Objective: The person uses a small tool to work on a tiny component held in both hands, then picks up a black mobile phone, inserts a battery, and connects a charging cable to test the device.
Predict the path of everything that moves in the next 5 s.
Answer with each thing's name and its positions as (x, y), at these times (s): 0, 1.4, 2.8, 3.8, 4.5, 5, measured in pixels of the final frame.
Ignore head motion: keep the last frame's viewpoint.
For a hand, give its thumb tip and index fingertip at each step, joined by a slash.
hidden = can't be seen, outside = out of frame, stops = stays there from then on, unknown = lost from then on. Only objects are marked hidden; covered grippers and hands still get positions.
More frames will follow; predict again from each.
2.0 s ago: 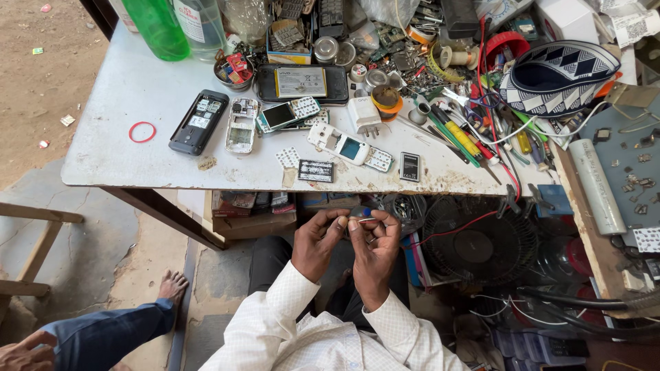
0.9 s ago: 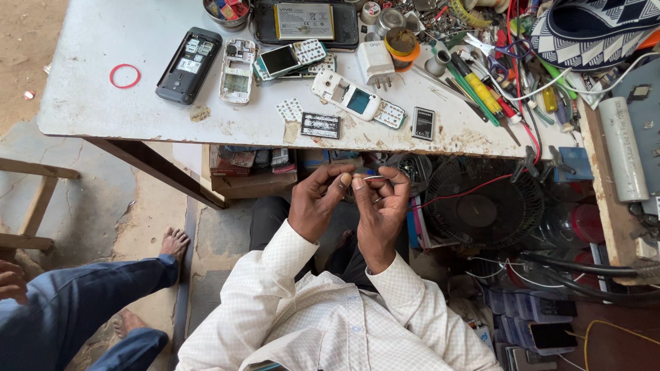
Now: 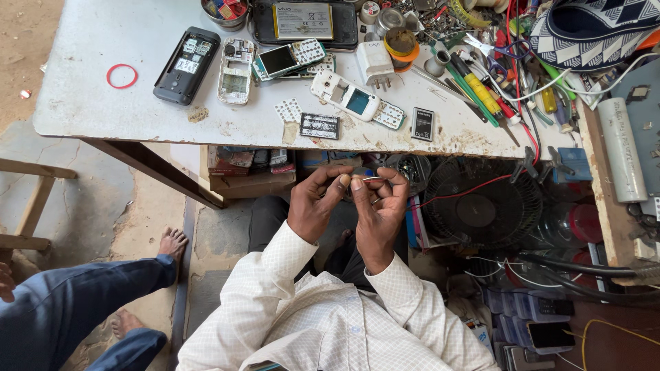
plain black phone battery: hidden (340, 179) (318, 207) (320, 220) (328, 214) (333, 213)
thin red and white wire lead: (370, 179) (365, 181) (344, 201) (345, 214) (355, 207) (359, 209)
left hand: (345, 180)/(348, 169) (341, 180)/(345, 170) (315, 209)/(319, 204) (318, 222)/(321, 217) (329, 221)/(330, 194) (342, 224)/(333, 199)
right hand: (357, 185)/(378, 171) (354, 186)/(373, 172) (332, 212)/(347, 190) (334, 223)/(347, 200) (345, 214)/(363, 198) (348, 216)/(365, 201)

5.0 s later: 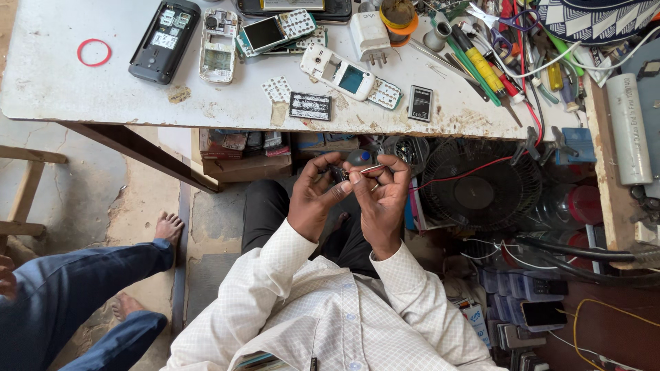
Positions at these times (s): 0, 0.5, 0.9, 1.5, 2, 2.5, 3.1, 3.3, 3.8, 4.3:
plain black phone battery: (338, 174) (340, 175) (341, 174) (341, 170) (342, 168) (346, 164) stops
left hand: (349, 186)/(338, 157) (351, 189)/(341, 162) (352, 188)/(340, 160) (344, 177)/(340, 156) (344, 176)/(342, 155) (347, 174)/(347, 153) (353, 171)/(351, 151) stops

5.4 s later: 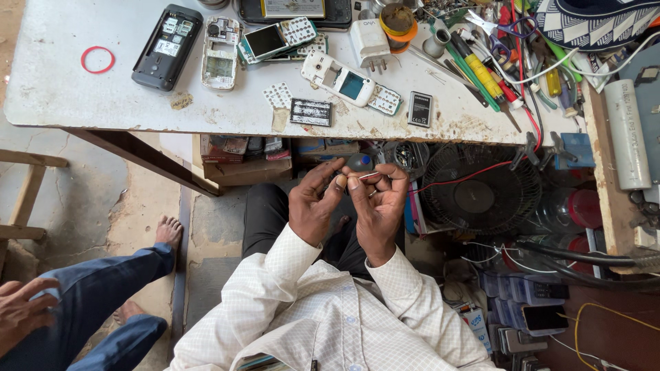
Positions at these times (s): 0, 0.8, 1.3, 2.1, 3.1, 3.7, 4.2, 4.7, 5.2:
plain black phone battery: (338, 174) (339, 174) (339, 173) (339, 174) (336, 178) (253, 95) (243, 99) stops
phone battery with black and white label: (310, 112) (310, 112) (310, 112) (310, 112) (310, 112) (310, 112) (298, 113) (324, 177) (331, 179)
thin red and white wire lead: (368, 175) (369, 175) (369, 174) (369, 174) (378, 170) (386, 171) (387, 174) (369, 173) (373, 175)
left hand: (341, 182)/(340, 163) (342, 182)/(341, 162) (343, 180)/(341, 161) (343, 180)/(341, 161) (342, 185)/(343, 162) (267, 119)/(258, 79) (293, 127)/(305, 111) (320, 177)/(325, 170) (334, 193)/(333, 181)
right hand: (354, 182)/(375, 166) (356, 182)/(378, 165) (355, 181)/(377, 164) (355, 180)/(377, 165) (365, 176)/(383, 160) (377, 177)/(394, 165) (375, 179)/(393, 167) (358, 180)/(377, 164) (362, 181)/(381, 168)

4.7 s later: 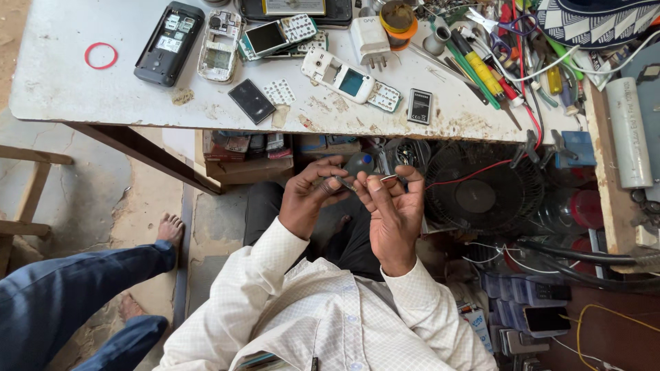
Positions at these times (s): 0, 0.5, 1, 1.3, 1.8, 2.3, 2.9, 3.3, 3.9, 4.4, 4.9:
phone battery with black and white label: (343, 182) (349, 184) (351, 193) (353, 191) (351, 188) (355, 187) (359, 189) (363, 189) (365, 187) stops
thin red and white wire lead: (388, 177) (392, 179) (383, 185) (384, 186) (382, 183) (383, 184) (387, 188) (392, 189) stops
left hand: (337, 182)/(342, 174) (351, 198)/(349, 186) (348, 204)/(346, 173) (358, 204)/(358, 174) (348, 190)/(352, 171) (352, 190)/(355, 171) (358, 193)/(360, 173) (361, 193)/(363, 173) (363, 191)/(367, 174) stops
right hand: (376, 185)/(396, 168) (380, 186)/(400, 172) (372, 192)/(392, 176) (372, 194)/(395, 178) (368, 190)/(391, 174) (370, 191)/(393, 176) (373, 195)/(398, 179) (377, 195)/(402, 181) (379, 195)/(403, 181) (381, 197)/(404, 184) (379, 200)/(401, 191)

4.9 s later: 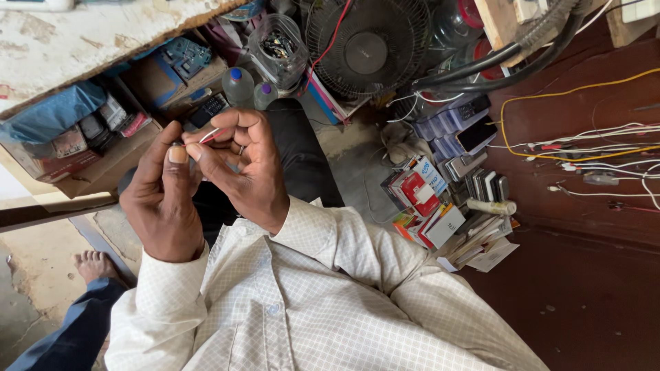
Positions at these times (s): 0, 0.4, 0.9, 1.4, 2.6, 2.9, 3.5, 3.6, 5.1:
phone battery with black and white label: (179, 143) (159, 140) (149, 141) (151, 145) hidden hidden hidden hidden hidden
thin red and white wire lead: (208, 135) (190, 131) (180, 132) (182, 136) (185, 119) (181, 118) (176, 119) (176, 120) (194, 128)
left hand: (176, 153)/(174, 128) (158, 150)/(155, 121) (146, 153)/(145, 127) (149, 156)/(147, 132) (153, 143)/(144, 122) (151, 143)/(142, 122) (145, 145)/(136, 123) (144, 146)/(136, 122) (169, 148)/(161, 126)
right hand: (199, 152)/(219, 125) (181, 149)/(201, 123) (168, 151)/(190, 123) (172, 156)/(192, 126) (175, 138)/(192, 100) (170, 136)/(185, 101) (167, 139)/(181, 105) (167, 138)/(180, 105) (185, 145)/(199, 113)

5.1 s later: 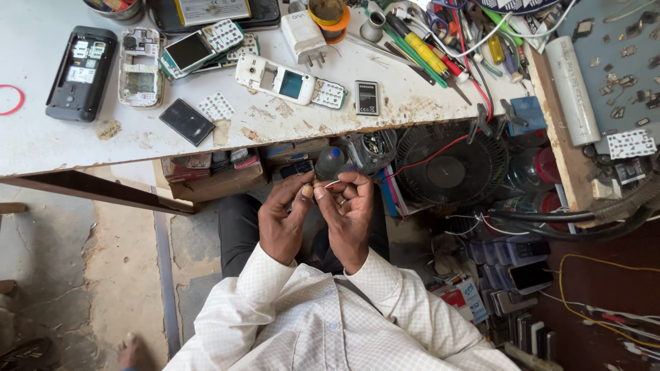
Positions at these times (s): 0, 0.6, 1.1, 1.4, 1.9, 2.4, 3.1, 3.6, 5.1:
thin red and white wire lead: (332, 184) (332, 181) (338, 168) (335, 164) (330, 163) (327, 165) (326, 176) stops
left hand: (309, 191)/(309, 176) (309, 190)/(310, 175) (311, 177)/(312, 163) (305, 174)/(309, 161) (300, 173)/(304, 158) (298, 174)/(302, 160) (301, 185)/(303, 171) stops
right hand: (322, 193)/(339, 176) (323, 190)/(341, 174) (326, 176)/(345, 160) (324, 173)/(343, 156) (319, 169)/(337, 154) (316, 171)/(334, 155) (315, 186)/(332, 169) stops

